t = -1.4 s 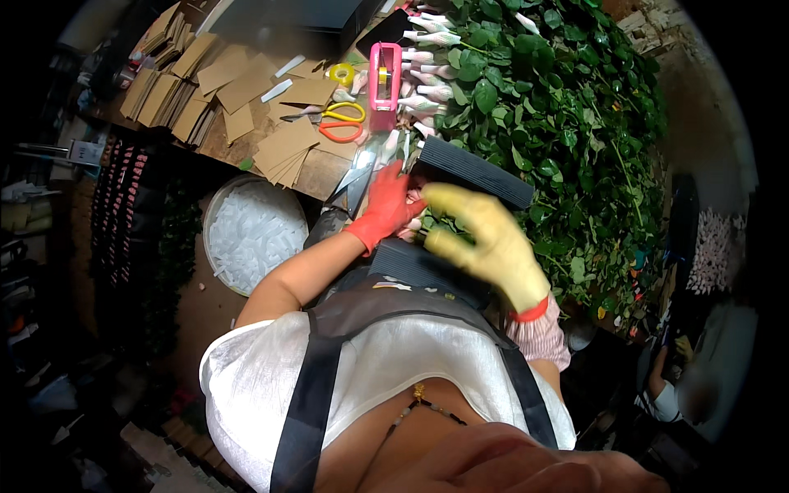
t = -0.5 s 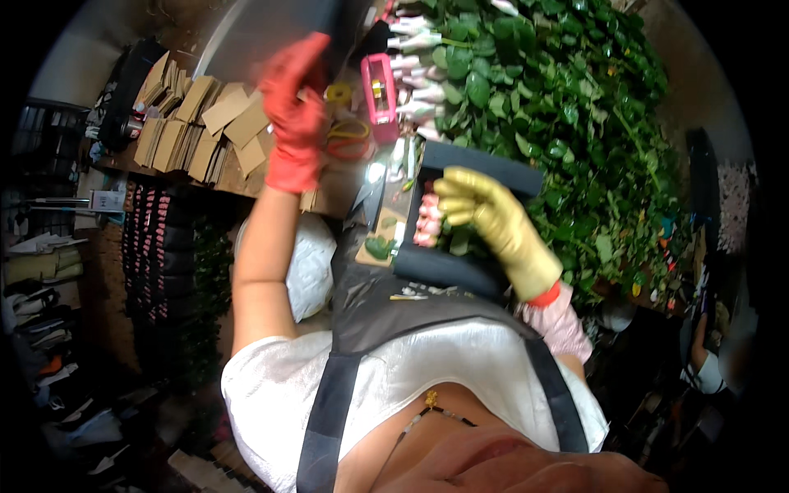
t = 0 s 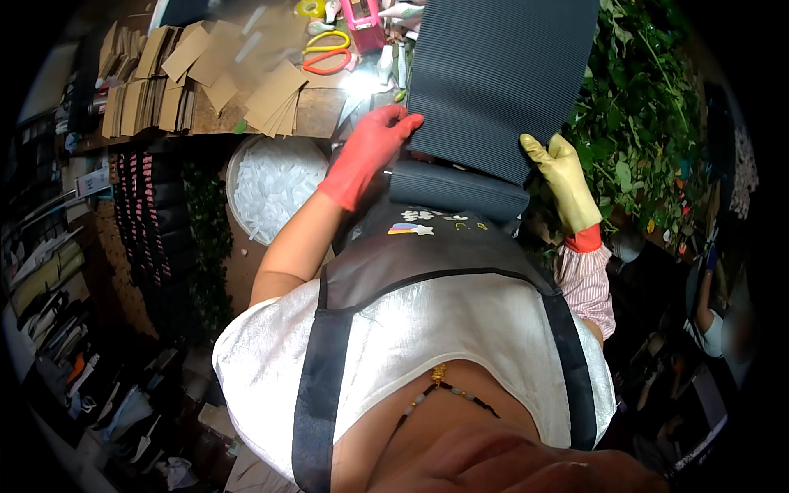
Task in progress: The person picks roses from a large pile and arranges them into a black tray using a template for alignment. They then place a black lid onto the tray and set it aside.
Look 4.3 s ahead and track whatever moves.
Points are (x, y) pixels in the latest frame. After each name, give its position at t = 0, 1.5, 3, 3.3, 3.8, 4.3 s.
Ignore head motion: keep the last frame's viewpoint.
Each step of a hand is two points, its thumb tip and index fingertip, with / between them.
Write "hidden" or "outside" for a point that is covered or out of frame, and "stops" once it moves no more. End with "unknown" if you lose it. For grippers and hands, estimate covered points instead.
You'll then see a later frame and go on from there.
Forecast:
black corrugated sheet: (493, 80) (464, 83) (479, 109) stops
left hand: (419, 118)/(405, 123) (461, 158)/(475, 110) (436, 143)/(445, 136) (430, 142)/(438, 135) (425, 142)/(434, 134) (424, 145)/(436, 137)
right hand: (526, 139)/(530, 154) (329, 106)/(302, 84) (456, 138)/(468, 149) (564, 71)/(564, 39) (537, 68)/(539, 22) (569, 96)/(568, 89)

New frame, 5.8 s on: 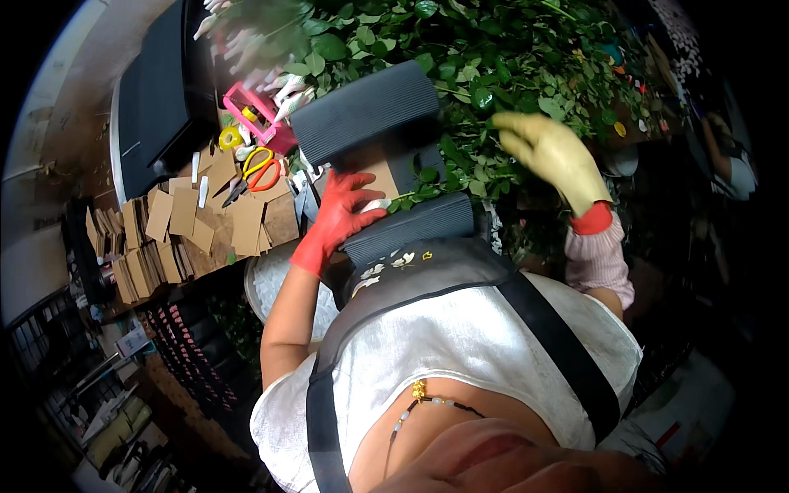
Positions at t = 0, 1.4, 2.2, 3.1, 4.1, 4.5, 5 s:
pink rose with leafy stem: hidden (422, 176) (405, 184) stops
pink rose with leafy stem: hidden hidden (406, 56) (416, 170) (397, 169) stops
pink rose with leafy stem: hidden hidden hidden hidden (407, 152) (384, 156) (384, 156)
left hand: (379, 215)/(380, 195) (374, 208)/(372, 185) (377, 198)/(372, 180) (376, 197)/(370, 170) (378, 182)/(349, 161) stops
right hand: (506, 141)/(500, 121) (467, 85)/(461, 78) (553, 95)/(543, 68) (467, 69)/(462, 56) (488, 137)/(475, 135) (472, 85)/(467, 70) (560, 60)/(557, 49)

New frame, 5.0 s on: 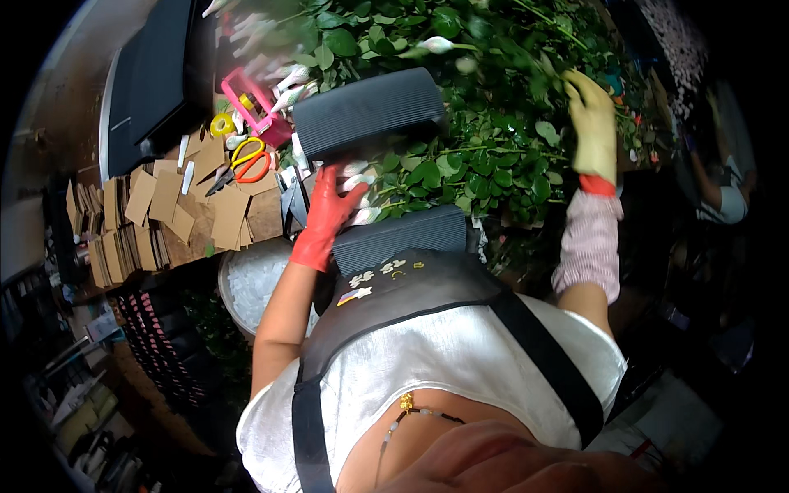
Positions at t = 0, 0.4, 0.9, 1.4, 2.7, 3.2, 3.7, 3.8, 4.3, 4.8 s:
pink rose with leafy stem: (394, 211) (394, 211) (394, 211) (394, 211) (394, 211) (394, 211) (381, 209) (381, 208) (372, 213) (374, 214)
pink rose with leafy stem: (394, 195) (394, 195) (394, 195) (394, 195) (394, 195) (379, 194) (371, 198) stops
pink rose with leafy stem: (392, 180) (392, 180) (392, 180) (392, 180) (372, 174) (364, 183) stops
pink rose with leafy stem: (493, 54) (412, 166) (360, 157) stops
white mesh bud sleeves: hidden hidden (357, 153) (299, 175) (309, 211) (344, 206) (334, 221) (337, 215) hidden hidden
left hand: (366, 187)/(346, 161) (370, 181)/(356, 161) (376, 179)/(356, 161) (294, 170)/(299, 166) (290, 192)/(300, 195) (354, 206)/(346, 200) (350, 222)/(341, 218) (352, 217)/(346, 217) (282, 270)/(266, 263) (376, 219)/(343, 169)
right hand: (563, 85)/(562, 74) (509, 143)/(502, 130) (384, 160)/(391, 143) (383, 156)/(392, 146) (384, 175)/(397, 152) (396, 183)/(391, 178) (395, 208)/(398, 201) (399, 207)/(400, 203) (401, 208)/(396, 206) (384, 197)/(387, 185)

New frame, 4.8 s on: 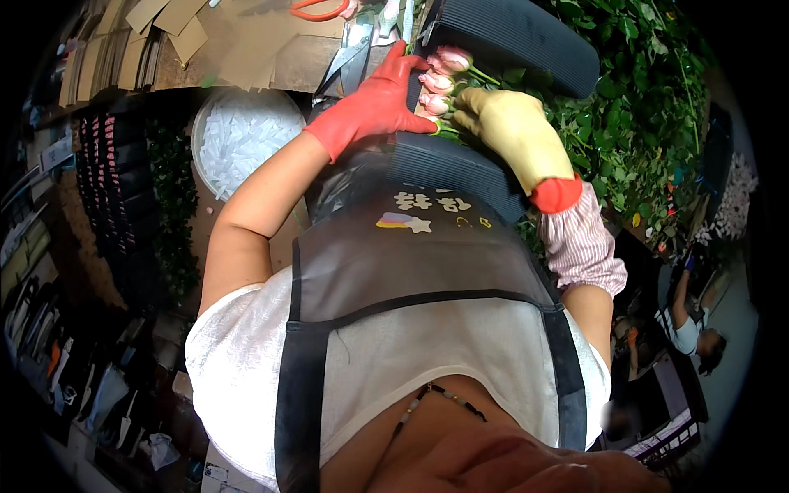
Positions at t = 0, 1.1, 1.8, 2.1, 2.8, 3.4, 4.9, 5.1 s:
black corrugated sheet: hidden hidden hidden hidden (558, 71) (496, 91) (503, 94) (503, 94)
pink rose with leafy stem: (471, 67) (462, 67) (456, 67) (445, 67) hidden hidden hidden hidden
left hand: (430, 131)/(422, 61) (438, 101)/(432, 78) (446, 80)/(432, 60) (442, 82)/(421, 61) (435, 69)/(438, 52) (453, 127)/(487, 76) (443, 101)/(464, 79) (393, 50)/(387, 24)
right hand: (456, 116)/(463, 107) (464, 92)/(467, 82) (469, 76)/(461, 58) (460, 88)/(449, 69) (587, 122)/(577, 94) (473, 133)/(477, 93) (471, 107)/(477, 122) (459, 106)/(475, 125)

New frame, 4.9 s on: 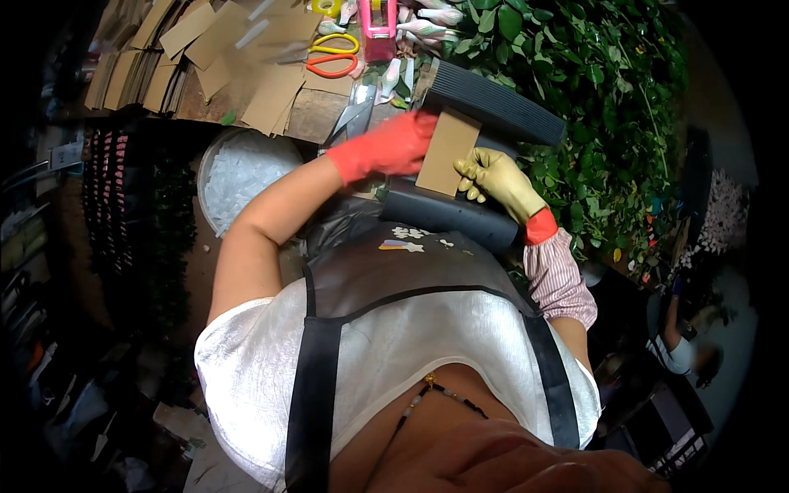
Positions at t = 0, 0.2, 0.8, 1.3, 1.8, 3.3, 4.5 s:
brown cardboard card: (448, 153) (446, 152) (501, 148) (490, 158) (505, 155) stops
pink rose with leafy stem: hidden hidden hidden (598, 29) (489, 200) (451, 188) (451, 188)
pink rose with leafy stem: hidden hidden hidden hidden hidden (502, 177) (452, 177)
left hand: (433, 156)/(452, 136) (392, 110)/(388, 85) (417, 160)/(431, 149) (409, 159)/(427, 147) (414, 190)/(437, 127) (419, 188)/(439, 121) (420, 172)/(436, 129)
right hand: (457, 161)/(462, 174) (447, 160)/(460, 178) (457, 158)/(468, 154) (607, 69)/(610, 62) (533, 232)/(534, 215) (566, 214)/(558, 194) (531, 188)/(530, 178)

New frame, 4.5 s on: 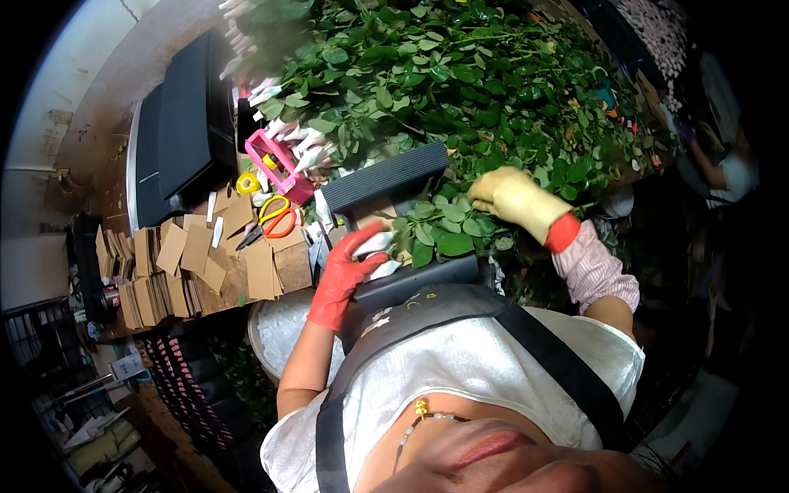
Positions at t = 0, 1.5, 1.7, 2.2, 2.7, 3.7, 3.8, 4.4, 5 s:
pink rose with leafy stem: (432, 222) hidden hidden hidden hidden hidden hidden (384, 232) (384, 232)
pink rose with leafy stem: hidden (452, 188) (447, 208) (399, 220) stops
pink rose with leafy stem: hidden hidden hidden hidden (386, 171) (387, 211) (389, 210) (389, 200) (386, 202)
white mesh bud sleeves: hidden hidden hidden hidden (350, 250) (373, 221) (373, 221) (369, 209) (329, 244)
left hand: (387, 260)/(375, 221) (380, 239)/(360, 206) (383, 241)/(369, 206) (385, 245)/(381, 218) (383, 242)/(369, 212) (387, 236)/(374, 207) (389, 235)/(376, 206) (373, 215)/(366, 210) (338, 229)/(340, 235)
right hand: (482, 201)/(476, 194) (596, 161)/(581, 144) (588, 173)/(574, 164) (390, 40)/(383, 28) (413, 113)/(396, 111) (421, 241)/(403, 221) (413, 250)/(397, 232) (405, 203)/(409, 196) (396, 209)/(404, 200)

